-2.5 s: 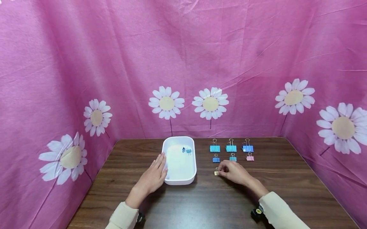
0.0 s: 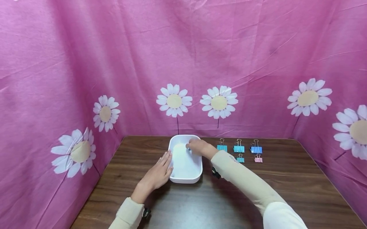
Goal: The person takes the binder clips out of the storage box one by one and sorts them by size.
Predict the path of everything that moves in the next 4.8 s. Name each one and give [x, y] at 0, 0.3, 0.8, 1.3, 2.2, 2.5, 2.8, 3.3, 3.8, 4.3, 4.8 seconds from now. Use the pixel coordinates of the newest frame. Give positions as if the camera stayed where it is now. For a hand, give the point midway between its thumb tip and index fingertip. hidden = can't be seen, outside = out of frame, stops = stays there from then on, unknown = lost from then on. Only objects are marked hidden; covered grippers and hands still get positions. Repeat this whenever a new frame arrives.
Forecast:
small blue binder clip: [188, 146] [187, 147] [187, 148] [189, 148] [197, 143] [203, 143] [209, 144] [220, 146] [229, 150] [237, 157] [241, 167]
right hand: [194, 152] [194, 153] [193, 152] [192, 151] [200, 144] [207, 143] [213, 144] [226, 145] [236, 150] [244, 158] [248, 169]

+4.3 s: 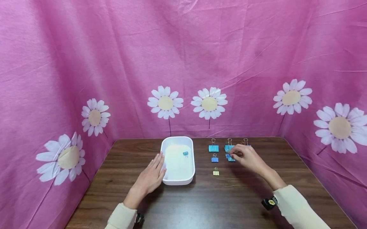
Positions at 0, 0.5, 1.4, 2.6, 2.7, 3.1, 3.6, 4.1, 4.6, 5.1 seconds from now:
small blue binder clip: [228, 156] [232, 165] [234, 172] stops
right hand: [235, 156] [239, 167] [240, 173] [223, 158] [220, 157] [209, 154] [199, 149] [190, 145] [184, 143] [184, 150]

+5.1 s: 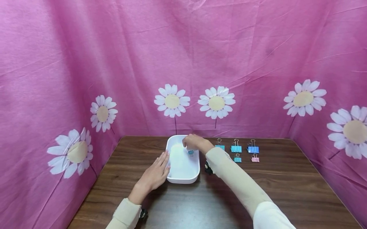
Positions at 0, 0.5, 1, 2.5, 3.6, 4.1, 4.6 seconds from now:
small teal binder clip: [191, 152] hidden hidden [191, 149] [208, 147] [218, 148] [227, 150]
right hand: [190, 149] [192, 154] [192, 155] [193, 149] [212, 147] [224, 148] [234, 150]

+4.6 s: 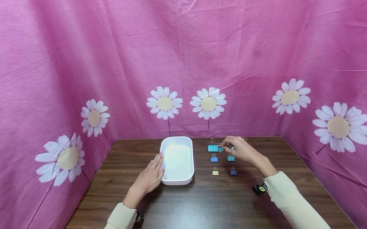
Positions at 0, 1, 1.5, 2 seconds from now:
small teal binder clip: [220, 149] [242, 157] [249, 165] hidden
right hand: [227, 149] [250, 157] [257, 165] unknown

